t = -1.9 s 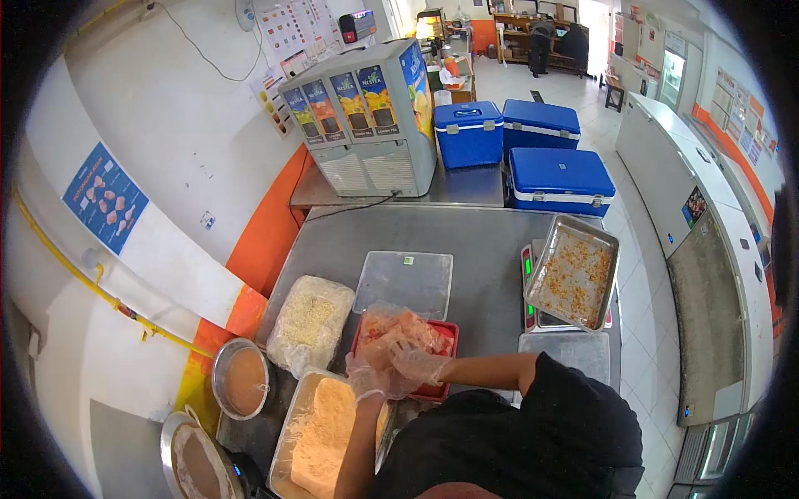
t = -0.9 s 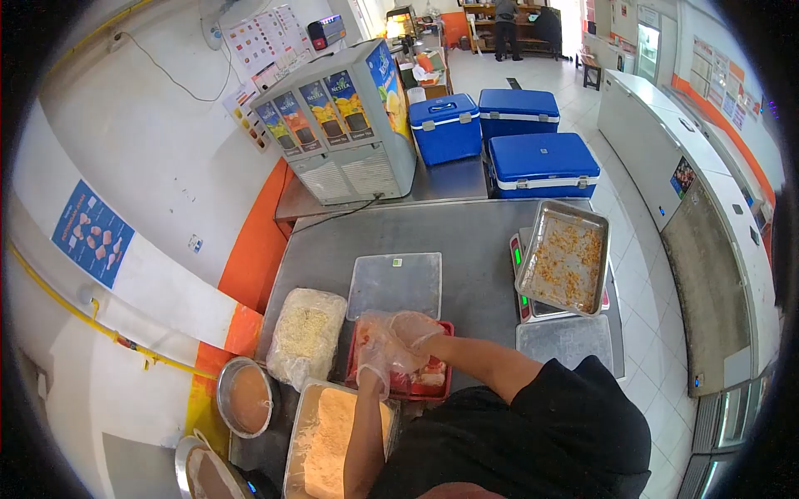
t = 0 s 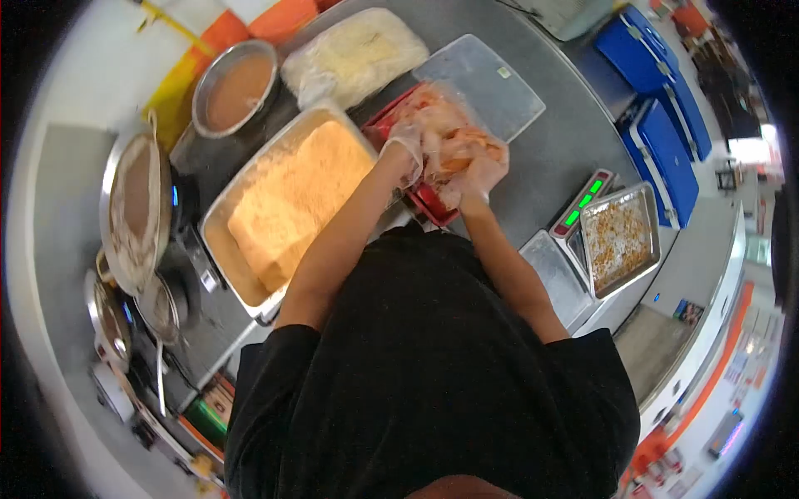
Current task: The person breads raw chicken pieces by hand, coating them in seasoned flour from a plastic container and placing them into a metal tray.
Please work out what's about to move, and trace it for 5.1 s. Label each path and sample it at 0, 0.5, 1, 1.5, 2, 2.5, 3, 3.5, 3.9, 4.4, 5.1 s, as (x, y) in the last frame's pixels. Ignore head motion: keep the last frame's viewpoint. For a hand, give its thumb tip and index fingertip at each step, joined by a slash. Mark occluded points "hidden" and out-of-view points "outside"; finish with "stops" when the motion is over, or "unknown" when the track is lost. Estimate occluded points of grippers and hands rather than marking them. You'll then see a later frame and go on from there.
clear plastic bag with red print: (452, 152) (395, 171) (367, 190) (391, 149) (454, 122) (457, 129) (455, 126) (436, 152) (463, 149) (447, 142) (449, 138)
raw chicken piece: (472, 150) (431, 155) (314, 194) (274, 217) stops
left hand: (423, 152)/(422, 129) (366, 189)/(360, 169) (250, 228)/(253, 224) (250, 214)/(245, 200) (440, 113)/(421, 107) (412, 112)/(414, 110) (290, 101)/(289, 95) (438, 127)/(423, 130) (485, 119)/(477, 111) (466, 116)/(464, 115) (441, 105)/(437, 109)
right hand: (471, 140)/(483, 137) (440, 142)/(442, 138) (288, 204)/(294, 182) (381, 160)/(387, 150) (432, 128)/(431, 125) (454, 132)/(449, 114) (419, 131)/(407, 120) (436, 155)/(432, 152) (462, 164)/(457, 156) (436, 158)/(432, 143) (443, 151)/(440, 136)

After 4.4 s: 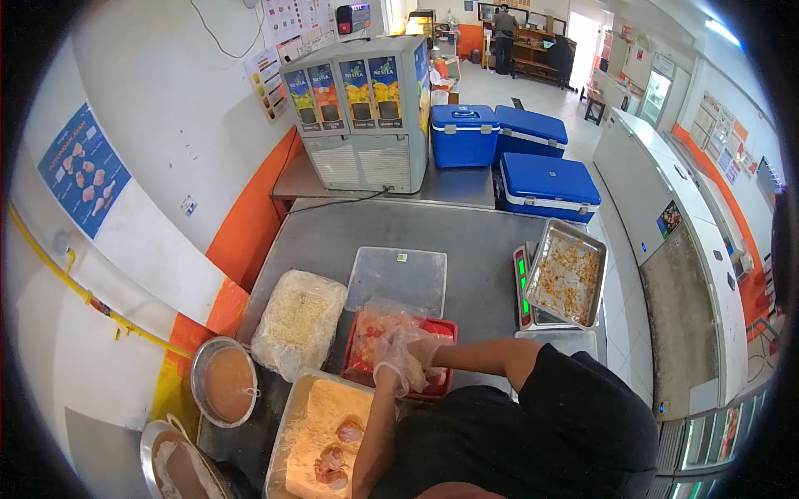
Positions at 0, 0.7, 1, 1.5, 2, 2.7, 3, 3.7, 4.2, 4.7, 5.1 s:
clear plastic bag with red print: (407, 356) (405, 354) (411, 355) (404, 351) (372, 381) (389, 382) (407, 367) (409, 358) (408, 350) (404, 363) (412, 372)
raw chicken piece: hidden hidden hidden (430, 329) (417, 334) (381, 416) (366, 449) stops
raw chicken piece: hidden hidden hidden hidden hidden hidden hidden hidden hidden (439, 340) (450, 319)
left hand: (403, 333)/(402, 330) (383, 337)/(383, 340) (396, 338)/(390, 343) (383, 331)/(379, 330) (357, 371)/(346, 368) (346, 416)/(340, 413) (403, 368)/(394, 362) (422, 354)/(407, 355) (419, 354)/(437, 356) (407, 362)/(428, 354) (392, 365)/(412, 357)
right hand: (411, 364)/(400, 356) (410, 360)/(400, 351) (419, 355)/(417, 355) (424, 329)/(421, 322) (400, 334)/(402, 327) (405, 368)/(401, 367) (426, 355)/(423, 355) (433, 366)/(427, 350) (430, 352)/(428, 350) (431, 366)/(422, 357) (438, 329)/(427, 324)

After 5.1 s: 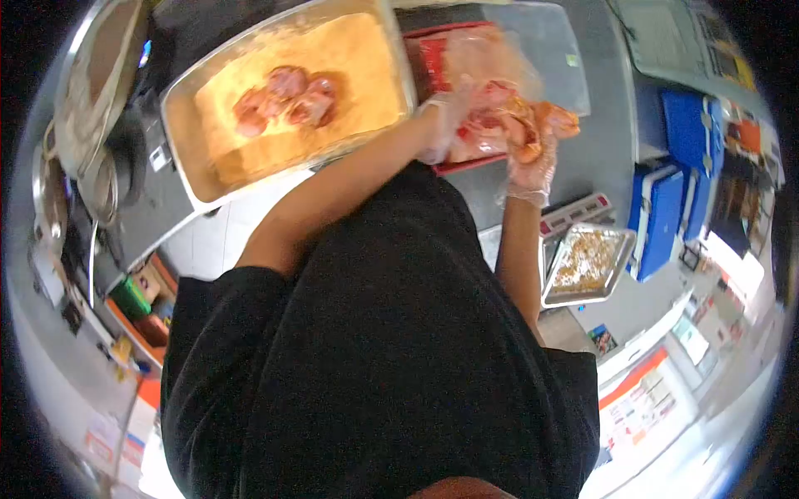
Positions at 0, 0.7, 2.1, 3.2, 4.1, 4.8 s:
clear plastic bag with red print: (484, 115) (457, 103) (457, 103) (530, 177) (548, 169) (548, 169)
clear plastic bag of chicken: hidden hidden hidden (492, 50) (524, 50) (518, 72)
raw chicken piece: (537, 127) (442, 335) (283, 82) stops
left hand: (459, 78)/(480, 98) (154, 233)/(171, 218) (223, 116)/(205, 85) (441, 48)/(445, 29) (542, 32)/(531, 36) (521, 95)/(514, 72)
right hand: (548, 128)/(542, 109) (326, 140)/(333, 66) (225, 100)/(252, 57) (520, 185)/(520, 184) (538, 76)/(541, 70) (552, 69)/(540, 63)

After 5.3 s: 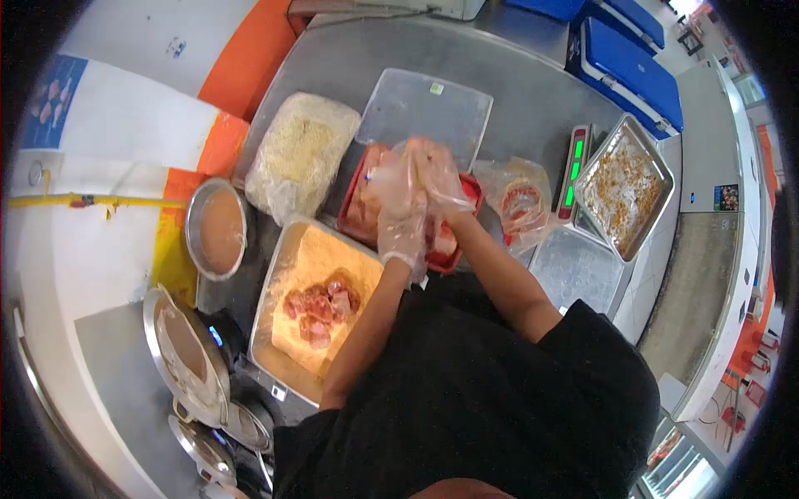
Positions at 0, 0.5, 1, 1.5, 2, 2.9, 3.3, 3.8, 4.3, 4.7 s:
clear plastic bag of chicken: (409, 177) (402, 187) (397, 227) (396, 272) (372, 266) (404, 223) (393, 235) (397, 237) (401, 252) (387, 264)
left hand: (421, 202)/(415, 199) (391, 193)/(383, 179) (357, 262)/(372, 240) (340, 275)/(347, 252) (320, 274)/(329, 250) (394, 225)/(387, 226) (365, 277)/(360, 274) (306, 352)/(313, 350) (316, 341)/(323, 333) (315, 321)/(310, 311)
right hand: (416, 155)/(420, 144) (404, 194)/(400, 179) (418, 256)/(393, 230) (486, 270)/(454, 254) (439, 247)/(420, 232) (416, 224)/(415, 208) (387, 213)/(392, 194) (401, 214)/(393, 197) (416, 250)/(411, 235) (318, 317)/(310, 310)

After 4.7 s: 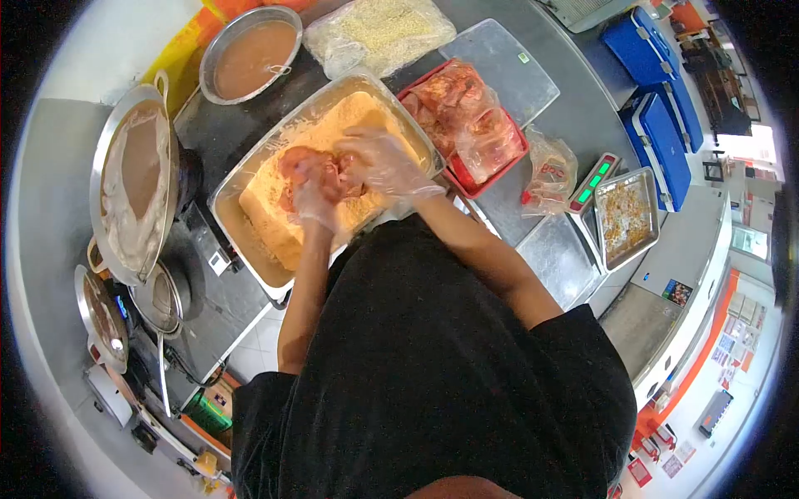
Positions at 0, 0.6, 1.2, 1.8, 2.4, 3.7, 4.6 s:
clear plastic bag of chicken: (481, 131) (470, 120) (465, 118) (470, 128) (484, 138) (461, 120) hidden
raw chicken piece: hidden hidden hidden hidden (503, 148) (498, 110) (390, 214)
left hand: (322, 171)/(316, 160) (285, 208)/(268, 202) (291, 196)/(275, 191) (295, 212)/(282, 204) (300, 223)/(288, 214) (340, 178)/(335, 164) (299, 210)/(302, 197)
right hand: (359, 153)/(351, 142) (460, 120)/(465, 88) (450, 110)/(452, 91) (461, 111)/(462, 96) (490, 151)/(490, 139) (509, 103)/(490, 85) (390, 155)/(378, 136)

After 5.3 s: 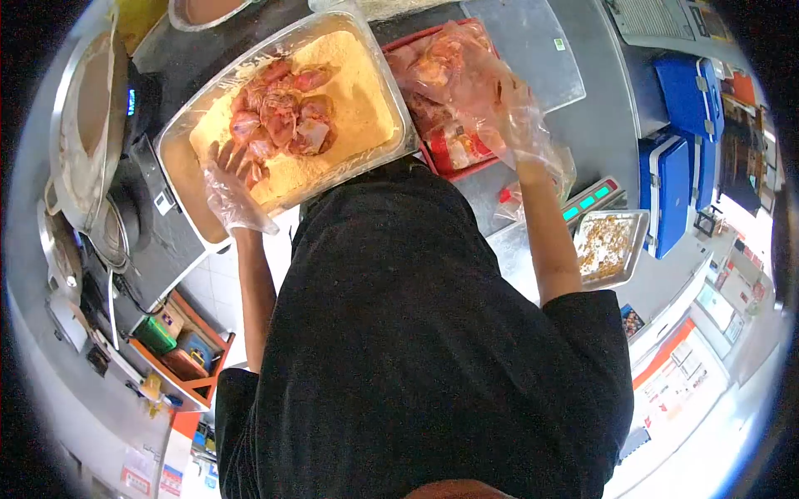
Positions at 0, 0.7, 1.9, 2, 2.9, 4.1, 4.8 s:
clear plastic bag of chicken: (481, 94) (488, 102) (461, 104) (473, 93) (485, 102) (505, 112) (504, 100)
raw chicken piece: hidden (507, 118) (293, 145) stops
left hand: (204, 166)/(216, 143) (218, 147)/(231, 122) (272, 131)/(268, 127) (260, 140)/(266, 135) (237, 144)/(219, 141) (483, 90)/(477, 73) (453, 58)/(447, 56)
right hand: (501, 91)/(500, 69) (528, 108)/(538, 98) (466, 93)/(467, 68) (505, 92)/(509, 72) (479, 96)/(472, 79) (472, 105)/(473, 64) (545, 126)/(549, 99)

